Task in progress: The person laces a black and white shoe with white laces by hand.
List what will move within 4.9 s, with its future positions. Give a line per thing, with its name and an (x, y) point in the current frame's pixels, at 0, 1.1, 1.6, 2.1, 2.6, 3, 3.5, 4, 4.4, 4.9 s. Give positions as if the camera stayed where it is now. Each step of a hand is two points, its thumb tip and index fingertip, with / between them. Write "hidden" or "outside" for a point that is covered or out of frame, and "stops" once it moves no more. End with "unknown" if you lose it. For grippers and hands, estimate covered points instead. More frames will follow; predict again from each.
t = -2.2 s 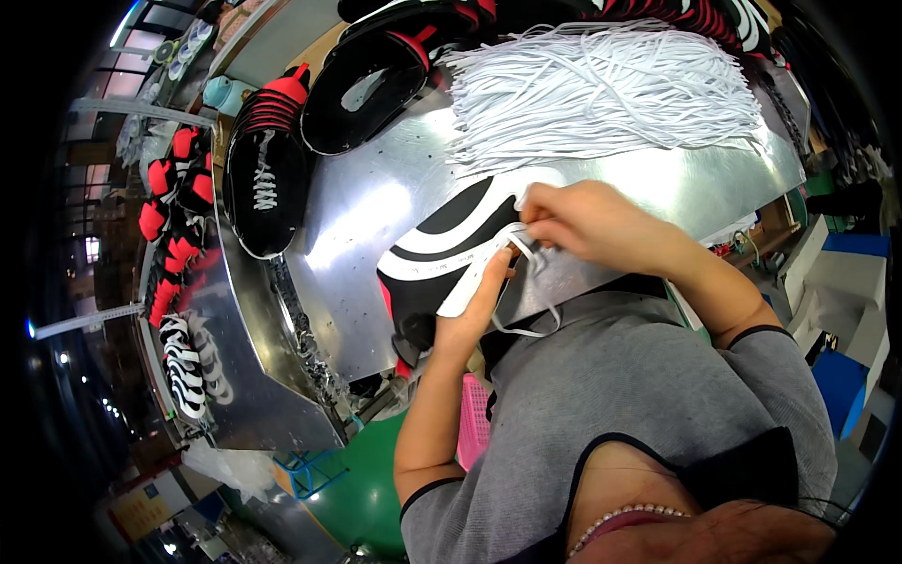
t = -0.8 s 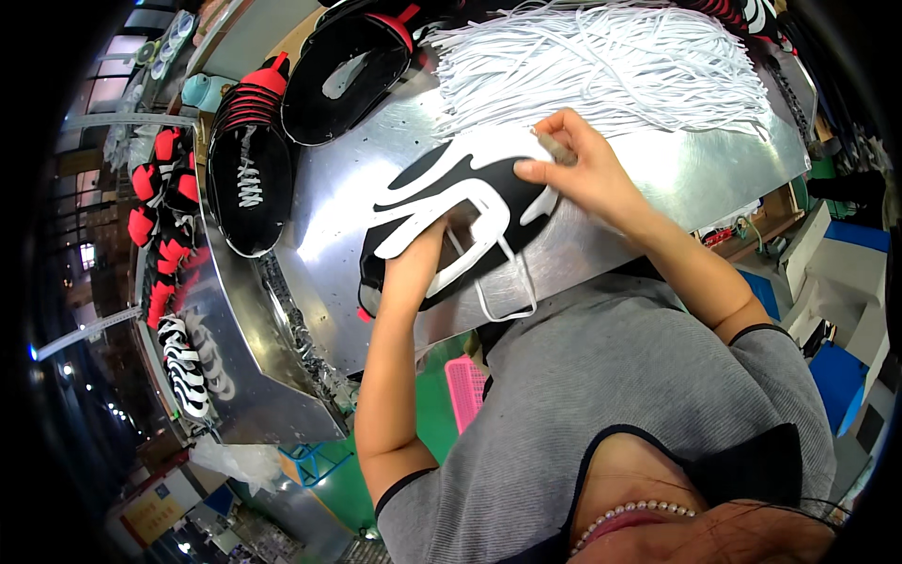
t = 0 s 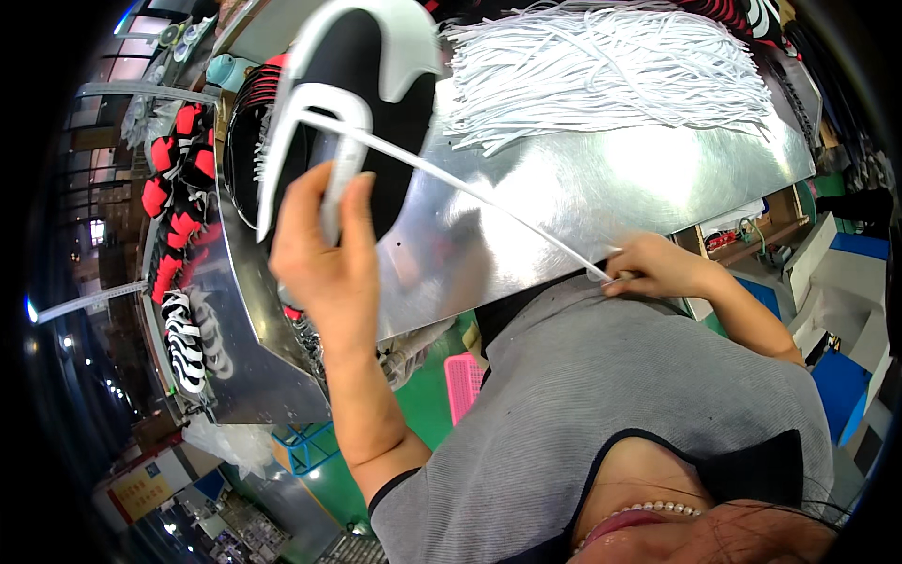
black and white shoe upper: (345, 141) (475, 206) (478, 204) (464, 233) (418, 207) (437, 199) (456, 207) (471, 201) (485, 180) (485, 197)
white shoelace: (458, 186) (491, 187) (489, 192) (524, 249) (535, 186) (518, 234) (519, 238) (526, 235) (421, 205) (461, 198)
small lacing awl: hidden (534, 199) (521, 217) (631, 120) (643, 230) (551, 135) (558, 157) (579, 158) (603, 141) (598, 156)
left hand: (362, 178)/(340, 170) (496, 203)/(481, 217) (510, 224)/(504, 212) (484, 264)/(497, 242) (448, 236)/(458, 216) (452, 208)/(460, 211) (463, 217)/(463, 212) (479, 209)/(478, 208) (304, 243)/(301, 244) (420, 220)/(413, 216)
right hand: (607, 298)/(620, 282) (536, 207)/(536, 199) (530, 218)/(535, 207) (599, 147)/(590, 130) (623, 227)/(612, 213) (513, 168)/(535, 135) (520, 188)/(550, 157) (539, 182)/(567, 158) (564, 156)/(587, 144) (572, 161)/(595, 149)

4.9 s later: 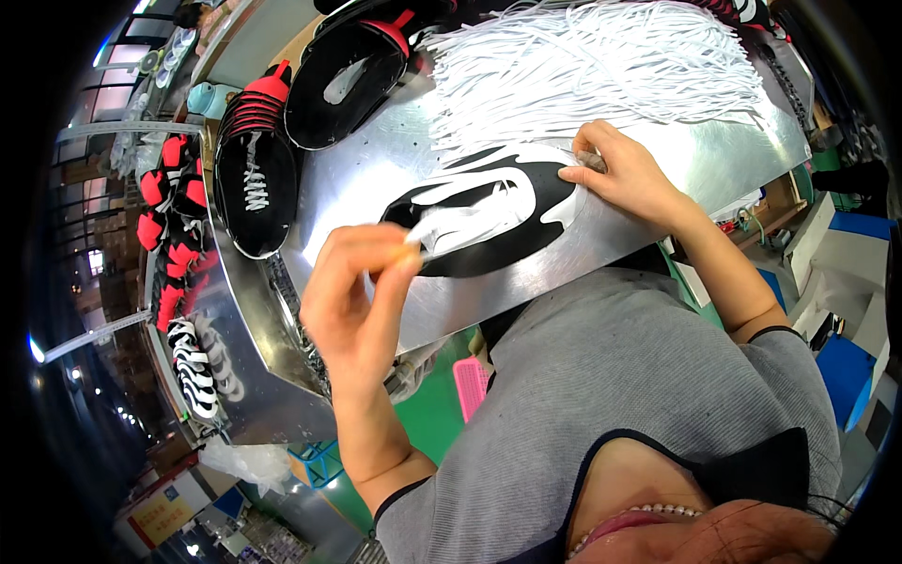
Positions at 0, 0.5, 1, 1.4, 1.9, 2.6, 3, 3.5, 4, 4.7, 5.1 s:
white shoelace: (454, 226) (470, 216) (394, 253) (388, 256) (529, 212) (518, 205) (528, 220) (530, 221) (514, 222) (535, 218) (502, 200)
small lacing awl: (592, 161) (532, 176) (531, 165) (529, 167) (570, 121) (533, 170) (524, 186) hidden hidden hidden hidden
left hand: (414, 251)/(407, 248) (439, 215)/(439, 214) (268, 307)/(264, 310) (255, 316)/(249, 317) (468, 261)/(466, 262) (455, 175)/(487, 204) (491, 198)/(487, 199) (494, 204)/(489, 205) (502, 212)/(509, 222) (502, 229)/(497, 218) (404, 302)/(395, 306)
right hand: (565, 169)/(588, 154) (507, 188)/(526, 185) (515, 173)/(528, 172) (513, 173)/(525, 174) (539, 138)/(532, 147) (506, 182)/(509, 167) (508, 201)/(510, 176) (524, 197)/(523, 190) (516, 215)/(519, 209) (496, 162)/(494, 160) (497, 143)/(493, 136)

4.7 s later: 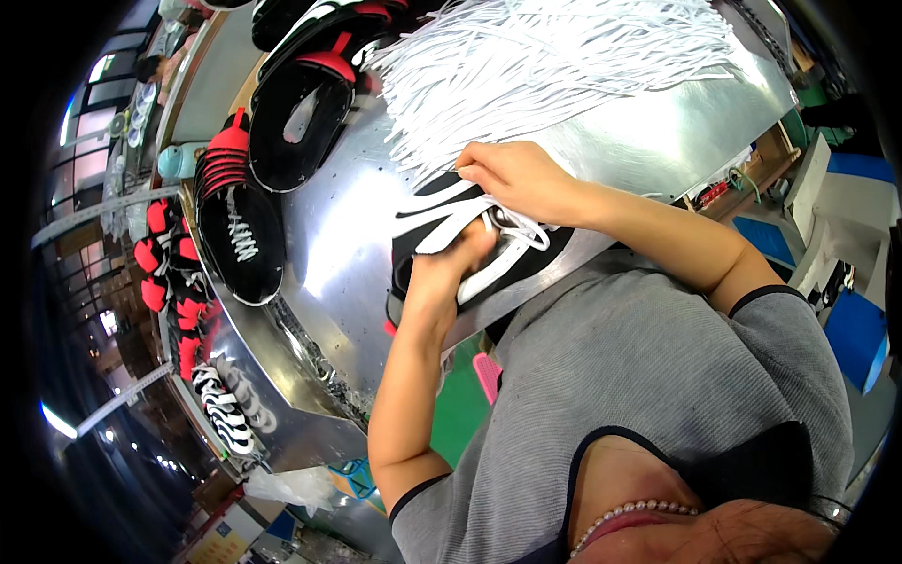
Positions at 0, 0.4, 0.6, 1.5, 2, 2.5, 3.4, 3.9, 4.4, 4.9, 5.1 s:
black and white shoe upper: (465, 233) (470, 234) (472, 234) (458, 232) (463, 234) (482, 243) (471, 255) (463, 251) (481, 231) (473, 228) (465, 227)
white shoelace: (510, 226) (467, 222) (505, 222) (487, 222) (473, 264) (475, 245) (494, 268) (461, 245) (493, 222) (505, 224) (501, 220)
small lacing awl: hidden hidden hidden (501, 246) (486, 253) (490, 66) (510, 226) (529, 227) (546, 228) (563, 229) (569, 237)
left hand: (481, 239)/(475, 227) (393, 335)/(384, 341) (496, 269)/(488, 266) (500, 259)/(483, 253) (504, 270)/(500, 270) (508, 284)/(490, 271) (473, 254)/(445, 244) (467, 257)/(438, 235) (469, 243)/(435, 215) (501, 252)/(483, 250) (495, 251)/(482, 250)
right hand: (464, 171)/(463, 168) (462, 151)/(458, 143) (476, 150)/(464, 142) (514, 246)/(519, 241) (502, 261)/(485, 250) (448, 164)/(423, 142) (500, 242)/(503, 229) (496, 225)/(488, 214) (528, 163)/(532, 157) (551, 248)/(553, 239) (548, 251)/(552, 242)

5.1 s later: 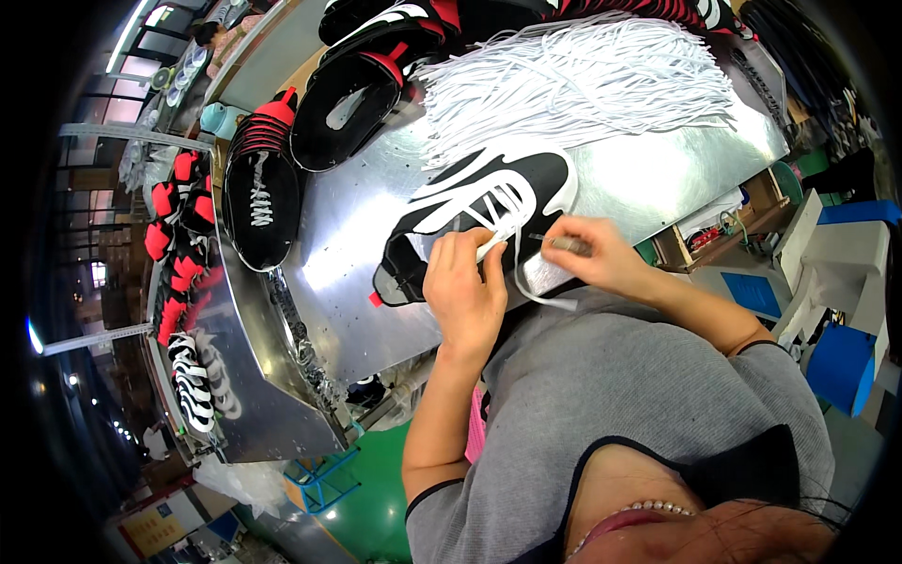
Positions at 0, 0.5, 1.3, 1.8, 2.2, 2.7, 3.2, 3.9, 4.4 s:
black and white shoe upper: (475, 219) (465, 204) (480, 223) (483, 215) (482, 219) (481, 221) (481, 242) (497, 235) (502, 233)
white shoelace: (507, 219) (506, 196) (505, 195) (506, 200) (506, 204) (507, 215) (508, 252) (530, 217) (535, 219)
small lacing awl: (567, 244) (556, 214) (532, 164) (559, 220) (531, 225) (571, 217) hidden hidden hidden
left hand: (498, 245)/(487, 241) (511, 243)/(500, 239) (514, 237)/(490, 226) (512, 230)/(488, 227) (515, 239)/(495, 233) (513, 250)/(500, 246) (508, 267)/(506, 261) (520, 268)/(515, 262) (520, 269)/(514, 256)
right hand: (546, 254)/(550, 249) (529, 234)/(532, 229) (510, 172)/(508, 168) (544, 225)/(549, 219) (536, 228)/(542, 223) (560, 219)/(563, 206) (530, 246)/(518, 230) outside (649, 4)/outside

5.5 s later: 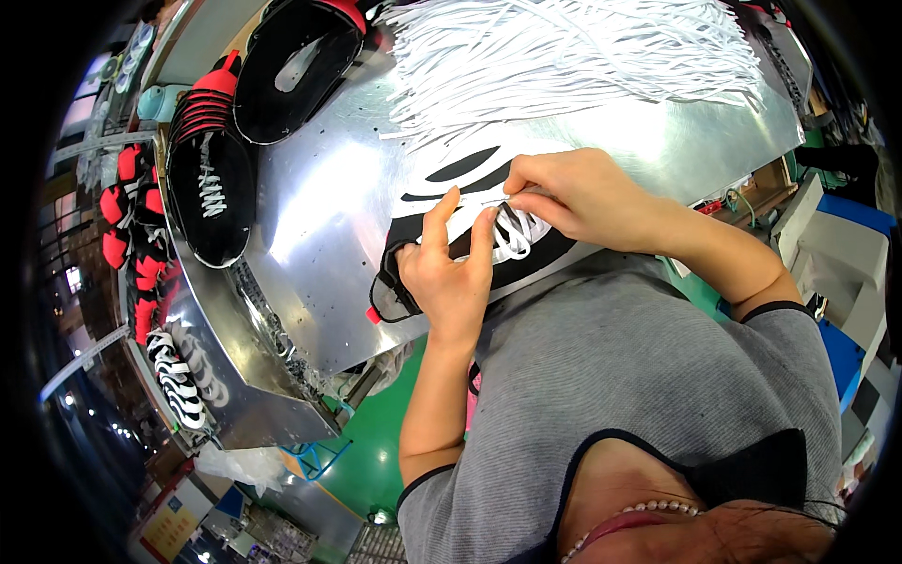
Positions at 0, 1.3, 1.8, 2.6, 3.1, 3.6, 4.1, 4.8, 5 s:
black and white shoe upper: (482, 226) (486, 226) (497, 223) (496, 203) (481, 204) (476, 205) (482, 202) (483, 215) (510, 227)
white shoelace: (514, 228) (511, 221) (518, 211) (514, 198) (504, 190) (492, 186) (505, 179) (220, 194) (220, 194)
small lacing awl: (519, 193) (564, 146) (555, 155) (575, 250) (551, 220) (542, 193) (530, 225) (534, 182) (534, 170)
left hand: (491, 215)/(458, 195) (477, 222)/(448, 185) (500, 235)/(468, 190) (469, 210)/(443, 181) (489, 244)/(472, 227) (507, 234)/(482, 225) (503, 231)/(483, 218) (515, 244)/(508, 223) (529, 272)/(514, 257)
right hand: (518, 202)/(521, 191) (538, 175)/(538, 160) (525, 175)/(513, 160) (559, 263)/(548, 252) (519, 228)/(526, 227) (513, 208)/(515, 189) (537, 232)/(548, 223) (564, 183)/(561, 183) (532, 147)/(525, 141)

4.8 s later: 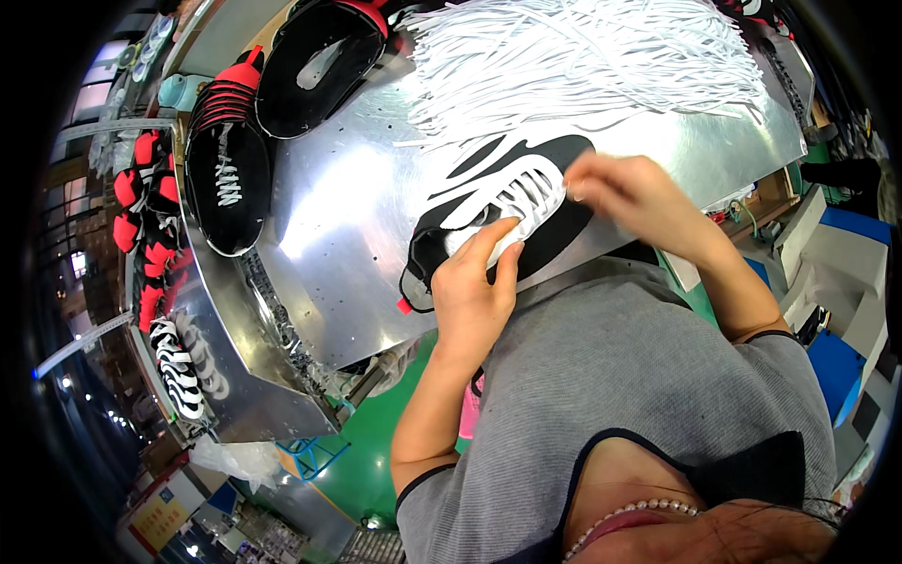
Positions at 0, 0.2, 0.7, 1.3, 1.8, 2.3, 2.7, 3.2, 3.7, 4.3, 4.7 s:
black and white shoe upper: (493, 214) (518, 228) (505, 245) (242, 248) (235, 177) stops
small lacing awl: (542, 185) (543, 174) (546, 146) hidden hidden hidden hidden hidden (506, 178) (577, 175) (583, 194)
black and white shoe upper: (320, 66) (320, 66) (320, 66) (320, 66) (320, 66) (317, 60) (324, 77) (462, 225) (452, 245) (491, 194) (497, 191)
white shoelace: hidden hidden hidden (430, 139) (410, 161) (572, 240) (628, 257) (584, 313) (549, 293) (571, 274) (565, 283)
left hand: (523, 244)/(517, 223) (535, 272)/(522, 257) (468, 323)/(425, 313) (264, 207)/(250, 196) (304, 95)/(273, 97) (383, 53)/(369, 47) (407, 32)/(379, 35) (357, 291)/(373, 246) (439, 226)/(418, 232) (492, 177)/(526, 165) (519, 184)/(525, 163)
right hand: (571, 186)/(568, 186) (542, 152)/(535, 146) (530, 160)/(524, 149) (445, 152)/(443, 137) (416, 183)/(415, 179) (626, 152)/(625, 146) (643, 226)/(638, 216) (605, 178)/(596, 169) (487, 190)/(482, 187) (553, 184)/(546, 187) (557, 208)/(561, 204)

